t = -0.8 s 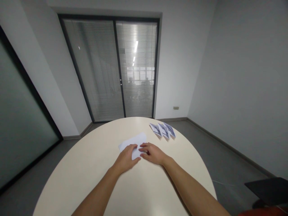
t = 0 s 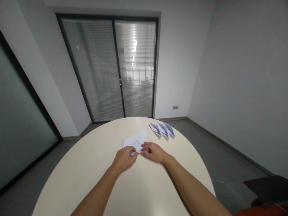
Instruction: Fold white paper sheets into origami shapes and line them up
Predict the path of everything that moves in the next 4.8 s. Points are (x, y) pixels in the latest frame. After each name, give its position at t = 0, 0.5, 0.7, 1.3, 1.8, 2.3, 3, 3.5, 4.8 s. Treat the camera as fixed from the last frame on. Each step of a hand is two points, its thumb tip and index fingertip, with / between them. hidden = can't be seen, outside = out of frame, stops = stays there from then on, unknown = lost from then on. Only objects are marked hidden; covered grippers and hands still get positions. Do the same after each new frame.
white folded paper sheet: (135, 143) (135, 143) (135, 143) (136, 145) (137, 147) (138, 149) stops
left hand: (136, 153)/(136, 153) (134, 148)/(135, 145) (132, 147)/(133, 142) (132, 151)/(137, 149) (136, 154)/(137, 149) (139, 160)/(138, 149) (134, 152)/(133, 147) (135, 151)/(135, 151) (137, 153)/(137, 150)

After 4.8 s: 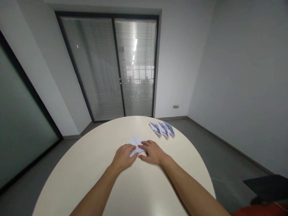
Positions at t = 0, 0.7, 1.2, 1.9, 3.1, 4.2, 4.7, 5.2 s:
left hand: (137, 153)/(136, 149) (134, 150)/(136, 152) (132, 150)/(135, 146) (136, 154)/(140, 151) (139, 153)/(140, 145) (135, 150)/(135, 146) (131, 154)/(136, 148) (137, 156)/(138, 150)
right hand: (139, 157)/(138, 146) (145, 148)/(144, 149) (147, 145)/(143, 144) (149, 146)/(144, 139) (139, 151)/(139, 144) (143, 155)/(141, 155) (146, 149)/(142, 146) (142, 152)/(143, 152)

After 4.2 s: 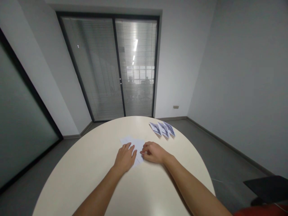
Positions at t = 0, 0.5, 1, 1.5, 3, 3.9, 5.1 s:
left hand: (135, 150)/(135, 146) (131, 154)/(136, 148) (137, 156)/(138, 150) (138, 154)/(141, 153) (126, 142)/(124, 136) (136, 154)/(140, 150) (133, 151)/(137, 149)
right hand: (144, 155)/(141, 155) (147, 149)/(142, 146) (143, 152)/(143, 152) (145, 151)/(140, 149) (148, 139)/(148, 139) (145, 145)/(142, 142) (146, 148)/(143, 143)

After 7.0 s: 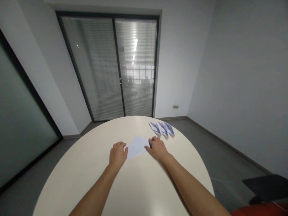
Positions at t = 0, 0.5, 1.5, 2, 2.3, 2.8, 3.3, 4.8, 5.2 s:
left hand: (126, 147)/(126, 145) (126, 148)/(125, 148) (128, 148)/(130, 146) (128, 149)/(131, 148) (133, 150)/(132, 150) (137, 152)/(135, 151) (137, 153)/(135, 152) (136, 152)/(132, 153) (135, 150)/(132, 152)

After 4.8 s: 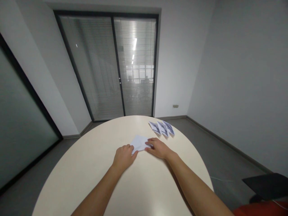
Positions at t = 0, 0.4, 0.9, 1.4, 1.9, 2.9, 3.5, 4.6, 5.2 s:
left hand: (137, 151)/(133, 153) (136, 149)/(132, 151) (132, 148)/(132, 148) (131, 148)/(132, 146) (129, 149)/(132, 142) (134, 150)/(135, 147) (132, 149)/(132, 144) (137, 153)/(136, 153) (135, 152)/(136, 152)
right hand: (146, 149)/(145, 144) (151, 145)/(147, 142) (152, 143)/(150, 138) (152, 141)/(151, 137) (153, 142)/(150, 136) (146, 145)/(146, 143) (143, 153)/(140, 152) (145, 149)/(140, 144) (144, 150)/(140, 148)

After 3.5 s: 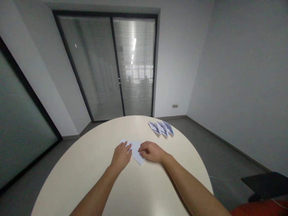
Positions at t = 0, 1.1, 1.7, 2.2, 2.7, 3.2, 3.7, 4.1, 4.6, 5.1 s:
white folded paper sheet: (136, 149) (136, 148) (135, 145) (139, 147) (139, 146) (137, 143) stops
left hand: (131, 150)/(131, 145) (136, 154)/(134, 154) (133, 152)/(134, 152) (134, 153)/(139, 152) (133, 150)/(134, 149) (130, 146)/(130, 144) (127, 146)/(127, 144) (126, 147)/(126, 144) (126, 147)/(126, 145) (127, 148)/(128, 148)
right hand: (142, 153)/(139, 153) (144, 149)/(139, 144) (143, 150)/(139, 148) (144, 153)/(139, 147) (145, 146)/(143, 146) (145, 143)/(144, 142) (149, 143)/(147, 137) (149, 143)/(148, 142) (149, 143)/(148, 144) (148, 144)/(149, 147)

